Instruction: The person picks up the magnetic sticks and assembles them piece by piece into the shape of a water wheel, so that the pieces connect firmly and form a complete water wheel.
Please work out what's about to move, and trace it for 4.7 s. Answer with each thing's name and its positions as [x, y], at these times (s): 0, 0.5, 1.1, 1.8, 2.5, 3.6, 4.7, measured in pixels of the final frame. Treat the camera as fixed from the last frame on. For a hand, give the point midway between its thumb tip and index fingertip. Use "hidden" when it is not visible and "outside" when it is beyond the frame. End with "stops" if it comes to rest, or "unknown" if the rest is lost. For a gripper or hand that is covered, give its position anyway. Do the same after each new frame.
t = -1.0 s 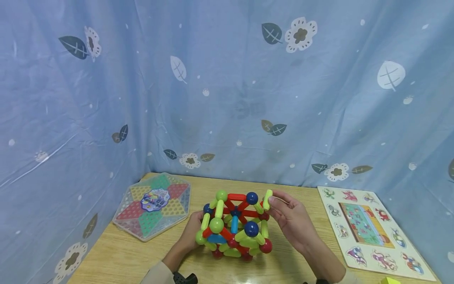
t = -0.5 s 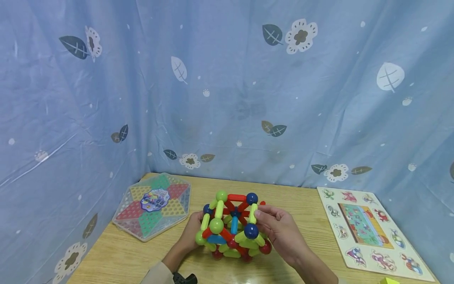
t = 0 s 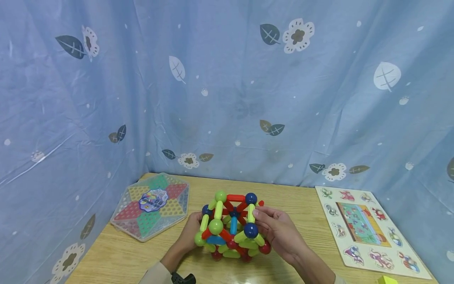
yellow-green magnetic stick: [251, 214] [253, 214] [253, 214] [253, 214] [253, 214] [253, 207] [256, 203]
red magnetic stick: [260, 204] [260, 204] [260, 204] [269, 198] [277, 191] [236, 230] [241, 226]
left hand: [220, 225] [219, 225] [220, 228] [220, 227] [201, 212] [226, 230] [231, 228]
right hand: [254, 211] [262, 208] [274, 201] [262, 207] [276, 192] [233, 236] [239, 233]

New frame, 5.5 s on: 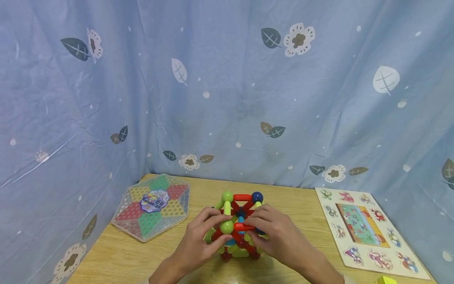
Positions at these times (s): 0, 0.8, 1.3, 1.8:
red magnetic stick: [244, 227] [248, 221] [249, 220] hidden
left hand: [233, 230] [211, 215] [229, 220] unknown
right hand: [246, 234] [282, 219] unknown

